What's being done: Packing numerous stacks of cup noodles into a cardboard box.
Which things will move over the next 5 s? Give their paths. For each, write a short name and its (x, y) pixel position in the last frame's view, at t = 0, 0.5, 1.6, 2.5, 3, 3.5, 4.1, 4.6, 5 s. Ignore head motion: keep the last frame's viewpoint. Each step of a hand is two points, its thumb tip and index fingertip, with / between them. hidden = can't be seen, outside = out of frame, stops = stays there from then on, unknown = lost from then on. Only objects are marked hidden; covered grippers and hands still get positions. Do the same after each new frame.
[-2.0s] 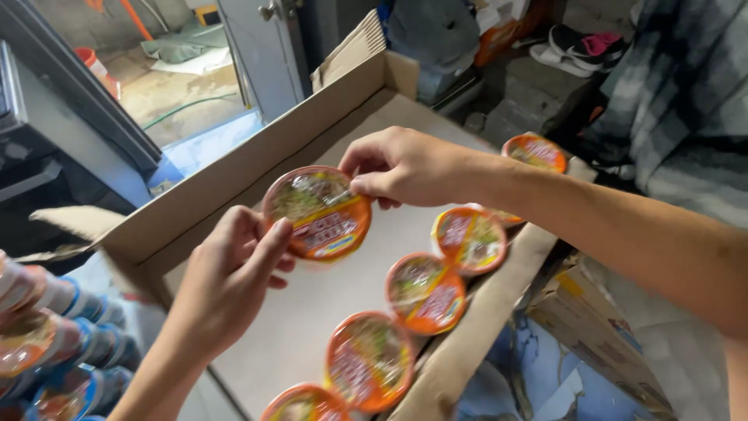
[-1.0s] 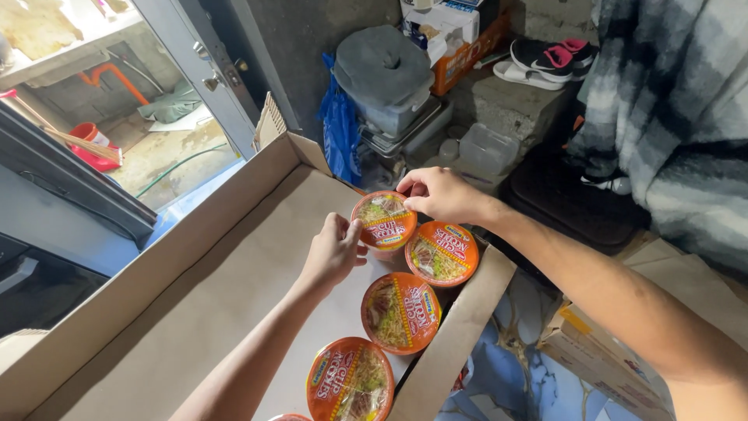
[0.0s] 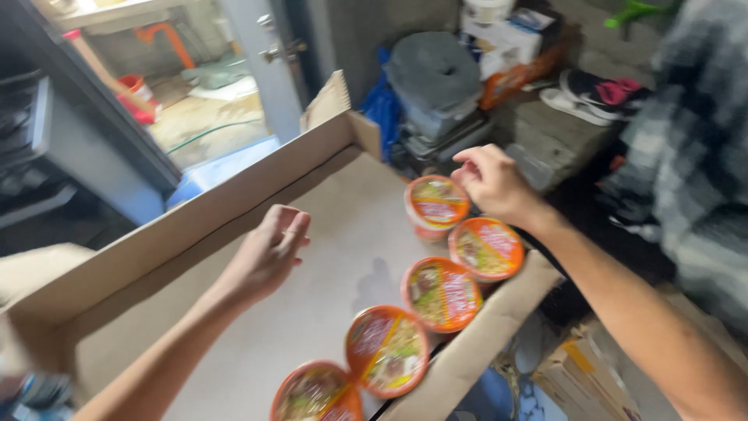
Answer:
orange-lidded noodle cup: hidden outside outside outside outside hidden (315, 257) (372, 252) (377, 252)
left hand: (305, 215)/(303, 220) outside outside outside outside unknown
right hand: (459, 174)/(458, 160) (142, 327)/(126, 298) outside outside unknown

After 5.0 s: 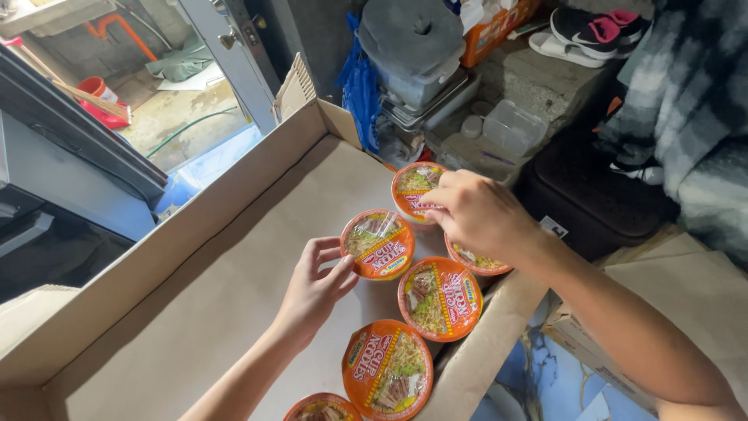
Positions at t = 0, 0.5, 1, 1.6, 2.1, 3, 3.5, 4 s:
left hand: (349, 256)/(345, 244) (337, 259)/(328, 243) outside outside outside outside outside outside
right hand: (426, 222)/(425, 211) (424, 224)/(419, 211) outside outside outside outside unknown

